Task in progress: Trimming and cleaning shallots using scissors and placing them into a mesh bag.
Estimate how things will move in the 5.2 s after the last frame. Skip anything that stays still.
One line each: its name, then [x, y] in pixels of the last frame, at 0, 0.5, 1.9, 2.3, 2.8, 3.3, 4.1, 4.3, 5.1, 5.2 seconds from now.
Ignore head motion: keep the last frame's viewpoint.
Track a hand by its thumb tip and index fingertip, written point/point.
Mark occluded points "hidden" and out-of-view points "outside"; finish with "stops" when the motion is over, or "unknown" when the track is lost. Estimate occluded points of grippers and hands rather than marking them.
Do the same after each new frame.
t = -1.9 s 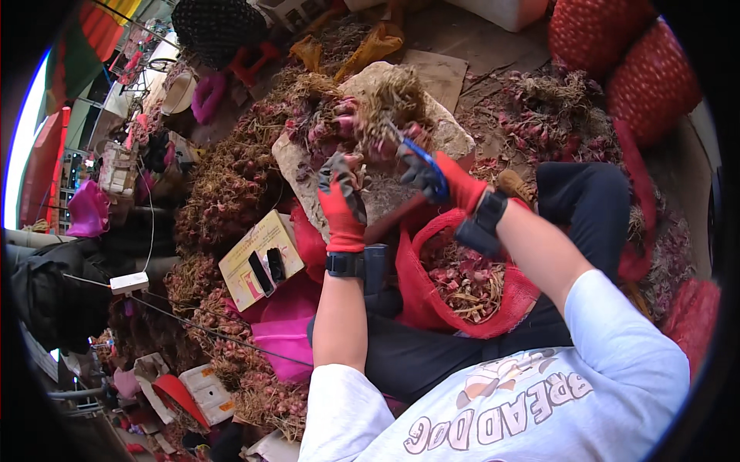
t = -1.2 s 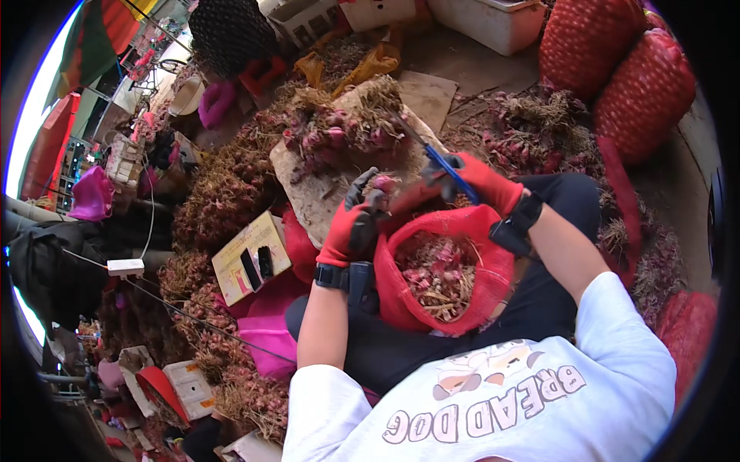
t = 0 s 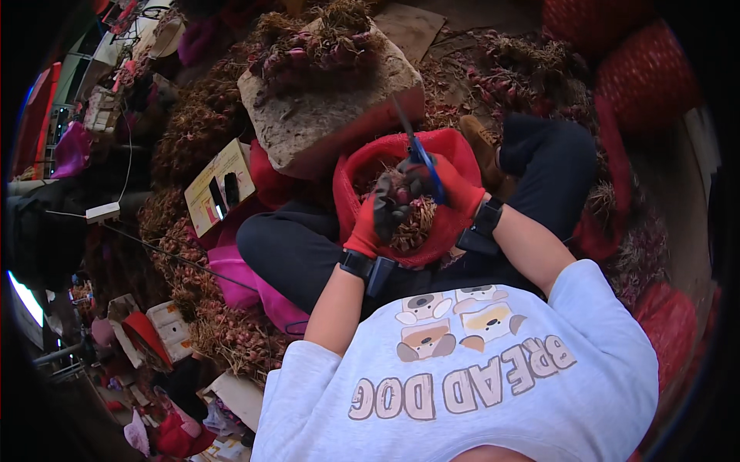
blue-handled scissors: [416, 147] [434, 182] [444, 189] [434, 191] [440, 199] [439, 197] [433, 199] [432, 197] stops
small cluster of shallots: [399, 188] [373, 172] [384, 180] [378, 183] [385, 183] [388, 183] [387, 182] [390, 182] [383, 184] [383, 182]
left hand: [382, 176]/[399, 176] [350, 172]/[359, 166] [366, 172]/[383, 169] [360, 164]/[385, 171] [364, 166]/[389, 169] [370, 171]/[389, 172] [377, 173]/[392, 178] [371, 170]/[393, 177] [369, 172]/[379, 177] [369, 173]/[381, 178]
right hand: [410, 169]/[404, 166] [441, 199]/[450, 182] [462, 208]/[468, 187] [440, 215]/[445, 199] [448, 218]/[456, 202] [447, 217]/[458, 205] [435, 215]/[445, 209] [436, 210]/[447, 206] [444, 214]/[455, 195] [444, 214]/[456, 195]

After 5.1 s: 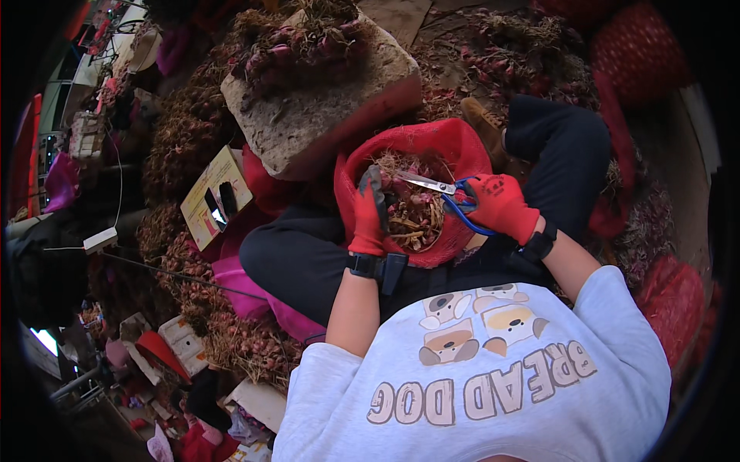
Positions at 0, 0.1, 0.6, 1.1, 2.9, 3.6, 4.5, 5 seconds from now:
blue-handled scissors: [447, 189] [447, 189] [448, 191] [449, 185] [427, 141] [442, 191] [443, 193] [450, 190]
small cluster of shallots: [387, 181] [388, 180] [394, 181] [387, 166] [403, 183] [384, 179] [390, 190] [385, 171]
left hand: [371, 171]/[383, 174] [372, 171]/[385, 176] [375, 171]/[386, 181] [384, 174]/[385, 164] [382, 177]/[396, 178] [369, 172]/[378, 164] [373, 175]/[386, 173] [380, 176]/[371, 157]
right hand: [455, 210]/[464, 188] [456, 210]/[465, 188] [462, 210]/[469, 191] [450, 204]/[463, 194] [417, 173]/[410, 170] [453, 214]/[460, 197] [458, 213]/[467, 193] [452, 211]/[465, 199]

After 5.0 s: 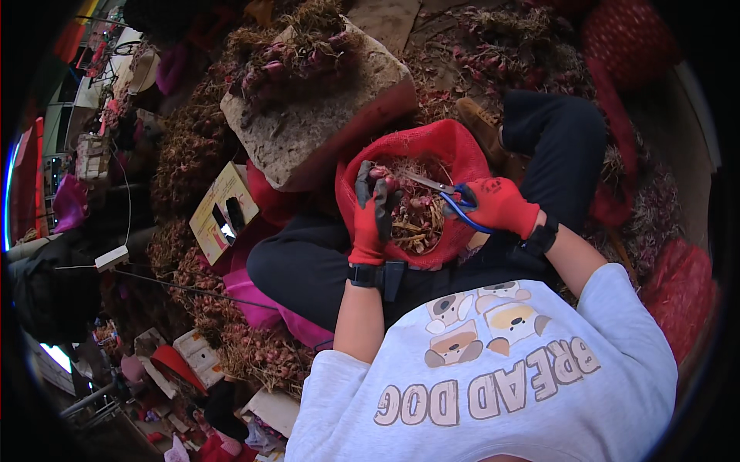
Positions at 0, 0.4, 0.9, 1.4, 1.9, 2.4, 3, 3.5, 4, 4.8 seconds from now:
blue-handled scissors: [447, 191] [448, 188] [448, 188] [442, 166] [420, 144] [402, 168] [414, 146] [416, 149] [424, 149] [423, 140]
small cluster of shallots: [383, 177] [385, 175] [390, 177] [394, 176] [397, 182] [394, 179] [401, 170] [408, 179] [404, 171] [406, 172]
left hand: [378, 182]/[369, 164] [390, 184]/[371, 159] [394, 187]/[376, 162] [405, 189]/[376, 156] [400, 199]/[400, 176] [391, 183]/[400, 180] [394, 179]/[400, 168] [396, 185]/[396, 180] [408, 186]/[407, 176] [401, 195]/[400, 178]
right hand: [451, 211]/[463, 199] [463, 211]/[472, 189] [467, 211]/[475, 192] [448, 191]/[450, 183] [421, 177]/[412, 173] [411, 189]/[411, 170] [414, 178]/[400, 166] [429, 171]/[405, 172] [421, 175]/[410, 166] [427, 166]/[413, 166]

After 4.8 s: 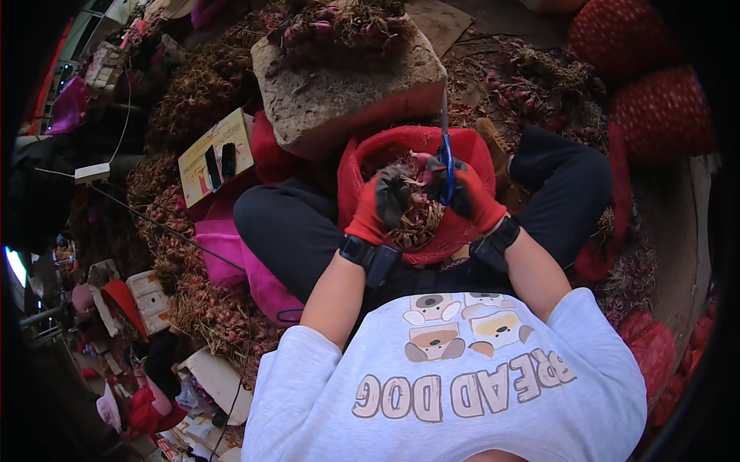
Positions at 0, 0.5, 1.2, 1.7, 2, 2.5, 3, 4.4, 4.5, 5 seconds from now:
blue-handled scissors: [445, 141] [422, 161] [447, 141] [444, 144] [427, 144] [432, 139] [439, 136] [413, 160] [417, 156] [428, 146]
small cluster of shallots: [420, 165] [411, 178] [421, 161] [430, 175] [415, 176] [419, 178] [415, 176] [408, 178] [410, 177] [420, 160]
left hand: [408, 186]/[412, 170] [412, 187]/[414, 183] [422, 188]/[415, 174] [423, 187]/[420, 173] [402, 176]/[414, 170] [408, 187]/[414, 181] [373, 170]/[383, 158] [406, 182]/[404, 176] [398, 181]/[400, 180] [421, 191]/[420, 177]
right hand: [442, 166]/[428, 163] [425, 184]/[418, 173] [435, 168]/[429, 158] [443, 161]/[427, 162] [427, 170]/[417, 164] [437, 176]/[420, 169] [435, 179]/[420, 158] [423, 183]/[424, 162] [418, 189]/[420, 161] [427, 173]/[427, 150]

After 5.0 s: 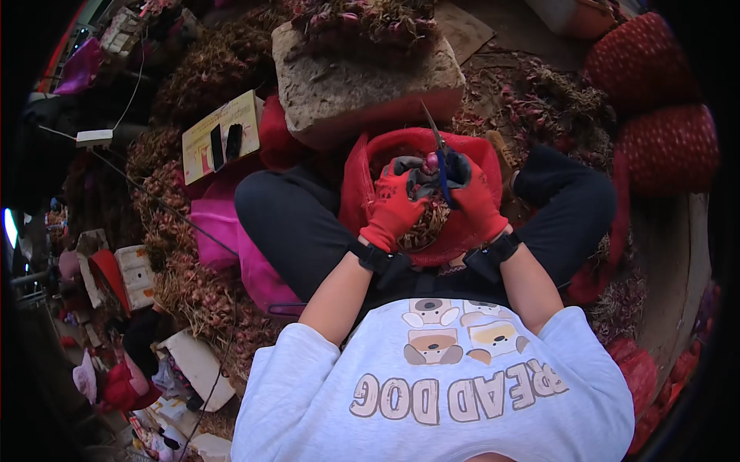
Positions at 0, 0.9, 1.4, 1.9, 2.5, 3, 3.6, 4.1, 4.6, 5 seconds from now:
blue-handled scissors: [439, 150] [449, 147] [440, 152] [455, 151] [473, 139] [446, 151] [484, 124] [493, 109] [454, 92] [420, 31]
small cluster of shallots: [430, 163] [429, 166] [430, 179] [427, 181] [260, 213] hidden hidden hidden hidden hidden
large bunch of shallots with dry stalks: [402, 18] [402, 18] [402, 18] [402, 18] [402, 18] [402, 18] [402, 18] [399, 12] [396, 50] [409, 45]
left hand: [427, 194]/[428, 179] [424, 172]/[428, 160] [416, 177]/[421, 167] [398, 167]/[406, 158] [271, 225]/[259, 210] [295, 245]/[291, 239] [271, 94]/[275, 87] [411, 35]/[417, 36] [356, 61]/[358, 62] [374, 66]/[379, 71]
right hand: [435, 177]/[438, 154] [431, 181]/[436, 161] [448, 176]/[432, 176] [445, 173]/[439, 158] [463, 157]/[458, 142] [447, 173]/[443, 166] [485, 148]/[493, 138] [490, 126]/[501, 120] [453, 114]/[459, 101] [405, 56]/[438, 46]

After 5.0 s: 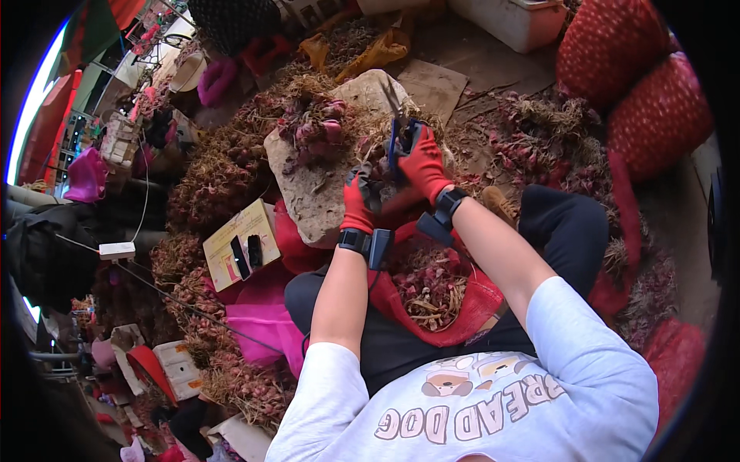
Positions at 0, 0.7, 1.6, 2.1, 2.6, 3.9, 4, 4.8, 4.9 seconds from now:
blue-handled scissors: [397, 119] [394, 114] [414, 128] [412, 127] [421, 119] [381, 117] [373, 117] [384, 185] [395, 183]
large bunch of shallots with dry stalks: [391, 141] [375, 138] [390, 136] [388, 134] [385, 132] [367, 134] [361, 136] [378, 135] [378, 135]
small cluster of shallots: hidden hidden hidden hidden hidden [335, 172] [329, 176] [346, 190] [348, 188]
left hand: [364, 165]/[370, 168] [371, 182]/[368, 175] [385, 165]/[388, 166] [388, 168]/[390, 167] [402, 174]/[397, 164] [333, 177]/[334, 174] [328, 180]/[329, 178] [340, 199]/[345, 187] [350, 201]/[353, 190]
right hand: [390, 150]/[417, 128] [372, 150]/[400, 124] [389, 163]/[417, 139] [394, 161]/[406, 132] [396, 152]/[407, 130] [379, 150]/[391, 121] [374, 152]/[388, 124] [398, 195]/[395, 203] [408, 195]/[407, 202]

